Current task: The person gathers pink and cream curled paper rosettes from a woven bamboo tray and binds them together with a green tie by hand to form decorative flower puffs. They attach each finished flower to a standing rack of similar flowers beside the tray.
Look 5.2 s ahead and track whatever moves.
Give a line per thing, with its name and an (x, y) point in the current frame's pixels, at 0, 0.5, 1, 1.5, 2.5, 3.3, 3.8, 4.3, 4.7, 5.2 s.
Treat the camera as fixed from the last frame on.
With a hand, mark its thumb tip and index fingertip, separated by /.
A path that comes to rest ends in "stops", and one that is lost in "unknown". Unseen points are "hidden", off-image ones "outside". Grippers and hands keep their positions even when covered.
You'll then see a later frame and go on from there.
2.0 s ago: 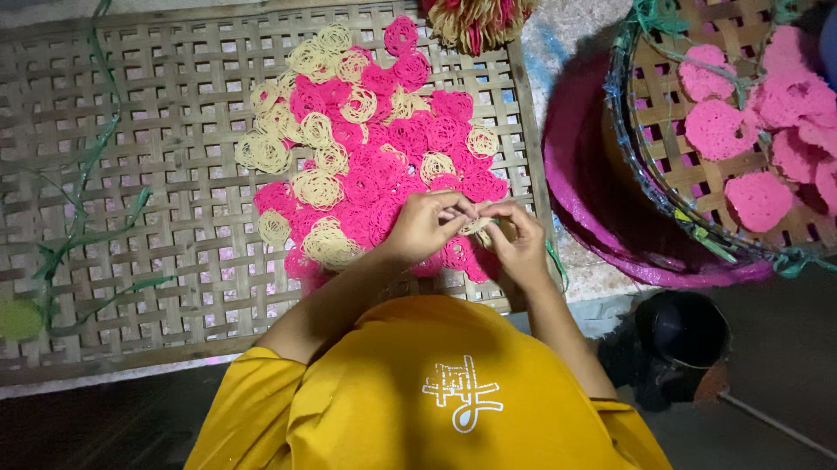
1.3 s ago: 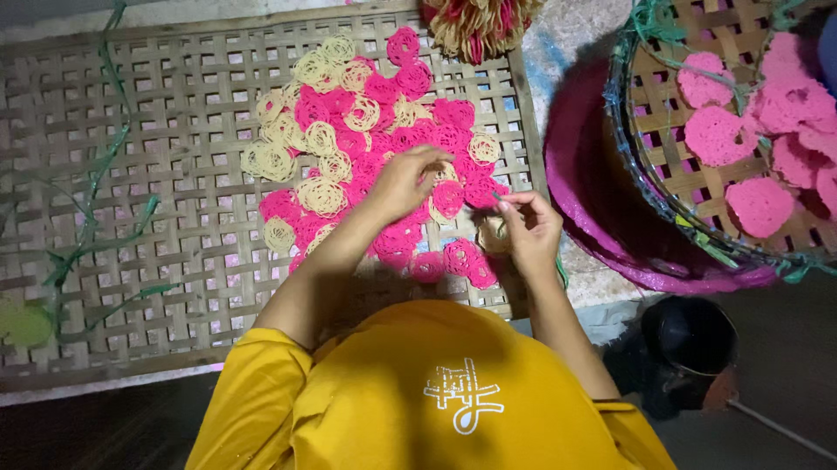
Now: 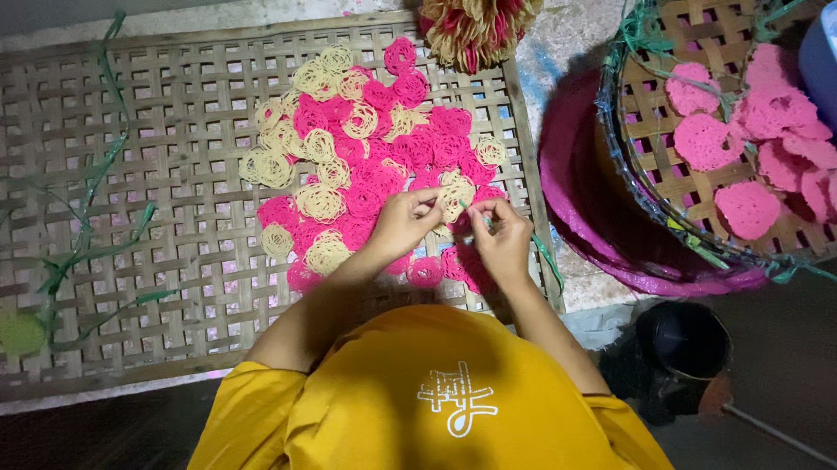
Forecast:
cream curled rosette: (452, 200) (470, 214) (492, 241) hidden hidden hidden hidden hidden hidden hidden
cream curled rosette: (490, 151) (490, 151) (490, 151) (502, 147) (476, 193) (493, 240) hidden hidden hidden hidden
cream curled rosette: (444, 219) (444, 219) (444, 219) (444, 219) hidden hidden hidden (446, 199) (449, 206) (464, 214)
left hand: (443, 209)/(449, 191) (464, 213)/(476, 204) (479, 211)/(488, 204) (495, 168)/(511, 144) (462, 195)/(474, 185) (475, 207)/(481, 203) (447, 230)/(458, 224) (440, 194)/(447, 186) (442, 203)/(446, 197) (457, 218)/(468, 207)
right hand: (473, 209)/(475, 209) (477, 215)/(484, 212) (518, 236)/(508, 230) (511, 204)/(510, 201) (490, 201)/(493, 200) (511, 233)/(506, 227) (500, 217)/(499, 214) (488, 218)/(485, 220) (469, 219)/(469, 219) (472, 220)/(478, 220)

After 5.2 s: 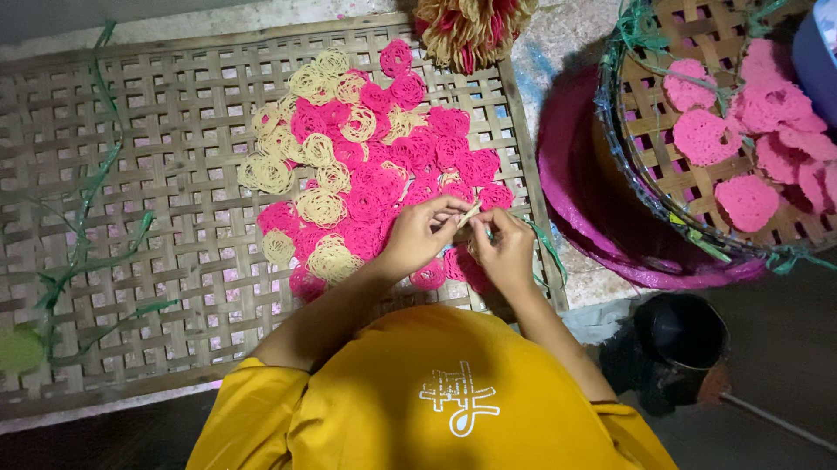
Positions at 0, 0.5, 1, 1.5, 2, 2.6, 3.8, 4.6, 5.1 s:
cream curled rosette: (467, 215) (482, 244) hidden hidden hidden hidden hidden hidden hidden
cream curled rosette: (316, 149) (316, 149) (316, 149) (338, 157) (442, 208) (460, 221) hidden hidden hidden
cream curled rosette: (358, 123) (358, 123) (358, 123) (358, 123) (358, 123) (358, 123) (380, 139) (465, 213) (479, 234)
left hand: (460, 219)/(470, 208) (474, 218)/(483, 214) (418, 188)/(418, 168) (330, 159)/(334, 149) (427, 207)/(441, 198) (451, 222)/(461, 215) (370, 133)/(373, 124) (453, 217)/(463, 207) (477, 213)/(484, 205)
right hand: (475, 221)/(480, 221) (501, 239)/(497, 232) (493, 226)/(493, 221) (466, 221)/(465, 217) (461, 221)/(463, 216) (466, 226)/(474, 209) (471, 217)/(470, 216) (469, 217)/(467, 221) (487, 233)/(498, 212)

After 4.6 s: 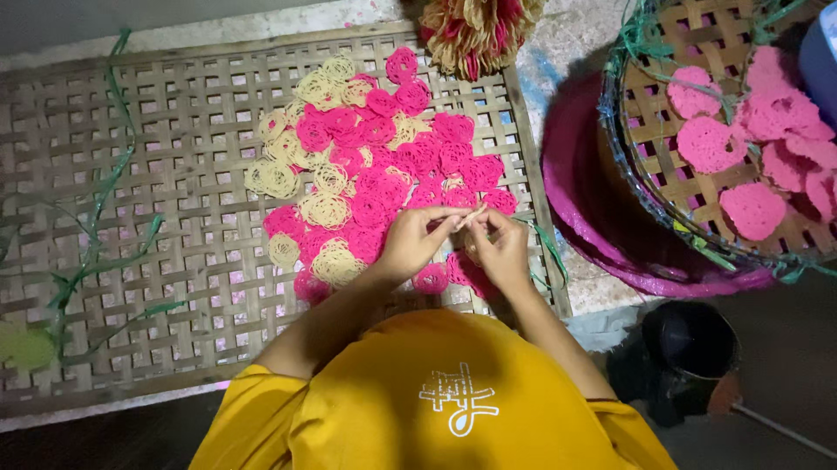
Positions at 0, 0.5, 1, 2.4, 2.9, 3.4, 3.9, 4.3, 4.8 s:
green tie with threaded rosettes: (476, 242) (484, 241) (476, 240) (457, 241) (447, 243) (455, 240) (476, 247) (468, 238) (468, 236)
cream curled rosette: (468, 218) (482, 240) hidden hidden hidden hidden hidden hidden hidden
pink curled rosette: hidden hidden hidden hidden (412, 201) (432, 214) (476, 237) (465, 232) (465, 232)
pink curled rosette: hidden hidden hidden hidden hidden hidden hidden (453, 135) (451, 182)
left hand: (456, 222)/(466, 212) (480, 218)/(486, 211) (479, 234)/(481, 194) (372, 210)/(352, 186) (402, 196)/(408, 181) (430, 220)/(443, 203) (475, 217)/(490, 197) (458, 166)/(456, 132) (442, 175)/(449, 157)
right hand: (472, 223)/(470, 226) (490, 238)/(501, 218) (488, 232)/(486, 224) (452, 229)/(450, 230) (438, 236)/(442, 237) (445, 230)/(449, 233) (484, 229)/(477, 225) (477, 229)/(473, 223) (469, 207)/(467, 212)

